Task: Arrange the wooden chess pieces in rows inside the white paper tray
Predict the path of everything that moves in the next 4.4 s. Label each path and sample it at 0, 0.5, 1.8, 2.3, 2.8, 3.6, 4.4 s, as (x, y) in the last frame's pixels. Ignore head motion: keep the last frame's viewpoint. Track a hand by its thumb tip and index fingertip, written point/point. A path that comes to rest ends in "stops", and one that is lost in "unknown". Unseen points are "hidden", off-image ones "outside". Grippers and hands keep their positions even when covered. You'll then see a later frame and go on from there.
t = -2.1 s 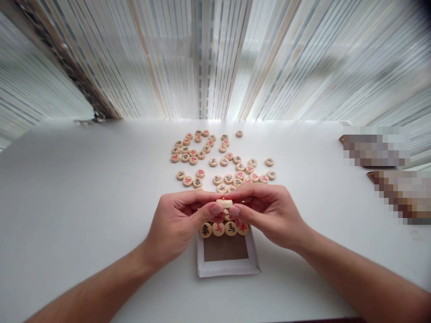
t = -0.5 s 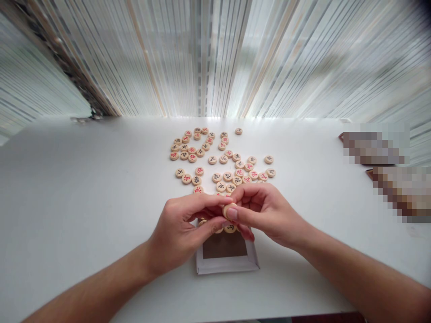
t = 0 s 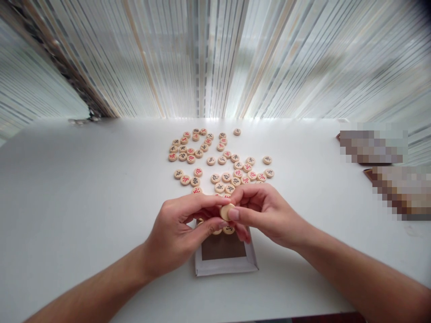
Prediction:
wooden chess piece with red character: (227, 212) (224, 205) (236, 199) (240, 227) stops
left hand: (227, 221)/(233, 203) (224, 215)/(228, 196) (207, 202)/(214, 213) (208, 205)/(216, 213) (207, 206)/(214, 217) (178, 174)/(181, 190) (188, 179)/(189, 183)
right hand: (224, 230)/(231, 217) (226, 211)/(225, 205) (240, 208)/(242, 208) (248, 234)/(241, 229) (246, 231)/(241, 232) (239, 168)/(237, 171) (251, 160)/(248, 165)

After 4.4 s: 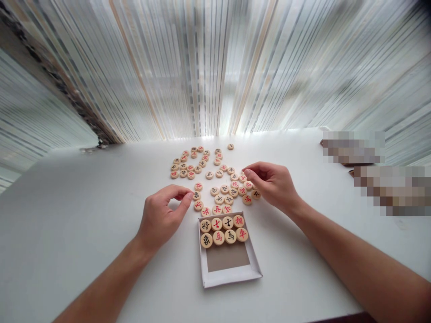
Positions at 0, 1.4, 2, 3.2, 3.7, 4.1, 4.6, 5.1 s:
wooden chess piece with black chariot character: (230, 170) (236, 169) (217, 213) (218, 217) (219, 215) (226, 221) (220, 221) (226, 224)
left hand: (191, 194)/(191, 198) (196, 198)/(198, 202) (218, 213)/(223, 223) (217, 217)/(220, 212) (222, 225)/(220, 208) (223, 230)/(229, 215) (224, 231)/(225, 212) (223, 235)/(230, 218)
right hand: (244, 172)/(243, 176) (232, 175)/(235, 173) (214, 224)/(216, 213) (216, 217)/(212, 205) (218, 228)/(213, 204) (217, 239)/(218, 220) (219, 225)/(217, 225) (217, 244)/(225, 231)

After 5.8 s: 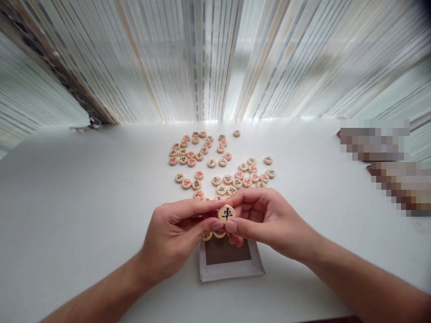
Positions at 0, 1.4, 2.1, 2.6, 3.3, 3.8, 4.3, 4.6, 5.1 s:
wooden chess piece with black chariot character: (226, 214) (223, 208) (220, 206) (222, 208) (223, 207) (227, 215) (226, 215) (228, 217) (230, 225)
left hand: (223, 222)/(232, 205) (220, 214)/(220, 202) (222, 207)/(229, 195) (222, 211)/(232, 192) (220, 216)/(229, 196) (226, 225)/(238, 206) (227, 223)/(238, 203) (230, 225)/(238, 206) (231, 234)/(238, 218)
right hand: (223, 245)/(220, 218) (224, 218)/(217, 200) (224, 214)/(218, 199) (220, 225)/(221, 206) (222, 216)/(229, 221) (215, 230)/(228, 228) (221, 212)/(237, 235) (219, 233)/(236, 235) (222, 242)/(242, 245)

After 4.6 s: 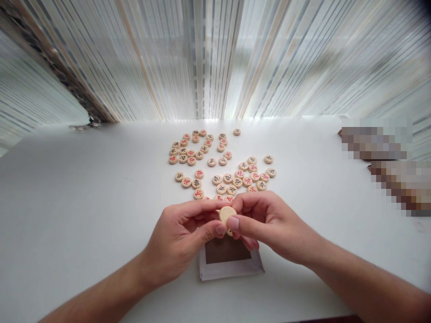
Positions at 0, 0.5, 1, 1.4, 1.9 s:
left hand: (230, 224)/(238, 205) (230, 233)/(238, 217) (227, 234)/(235, 214) (223, 222)/(238, 216) (222, 211)/(226, 208)
right hand: (218, 232)/(236, 234) (221, 241)/(242, 244) (225, 241)/(240, 242) (217, 223)/(232, 241) (219, 229)/(222, 213)

